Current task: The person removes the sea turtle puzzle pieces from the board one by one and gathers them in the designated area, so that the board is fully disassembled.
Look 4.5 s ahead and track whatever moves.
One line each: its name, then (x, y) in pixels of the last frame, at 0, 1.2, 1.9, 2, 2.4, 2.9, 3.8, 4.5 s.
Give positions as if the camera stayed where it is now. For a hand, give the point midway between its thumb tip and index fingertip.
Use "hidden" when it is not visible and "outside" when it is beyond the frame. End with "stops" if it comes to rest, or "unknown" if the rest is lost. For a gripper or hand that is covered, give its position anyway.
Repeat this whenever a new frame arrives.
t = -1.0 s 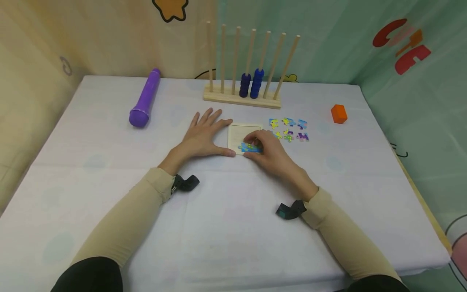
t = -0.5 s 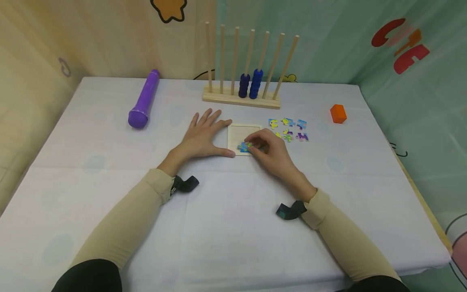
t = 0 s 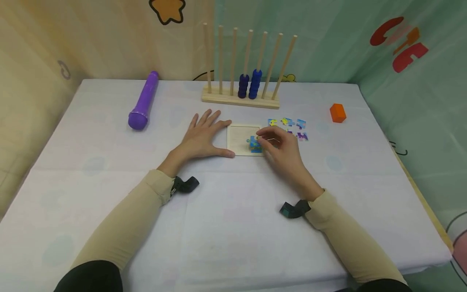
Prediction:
blue and green jigsaw piece: (254, 142) (290, 148) hidden hidden hidden hidden (290, 148) (290, 148)
blue, pink and green corner jigsaw piece: (256, 149) (256, 149) (256, 148) (256, 148) (257, 148) (255, 147) (288, 139) (306, 148)
right hand: (257, 136) (292, 139) (251, 145) (252, 145) (251, 146) (250, 146) (287, 133) (308, 140)

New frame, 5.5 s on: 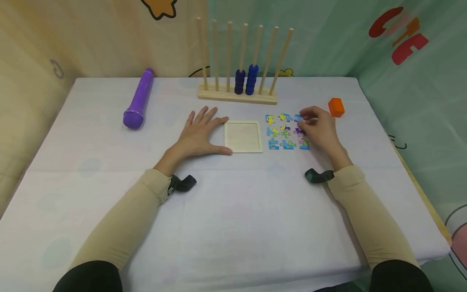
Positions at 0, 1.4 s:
right hand: (300, 117) (284, 115)

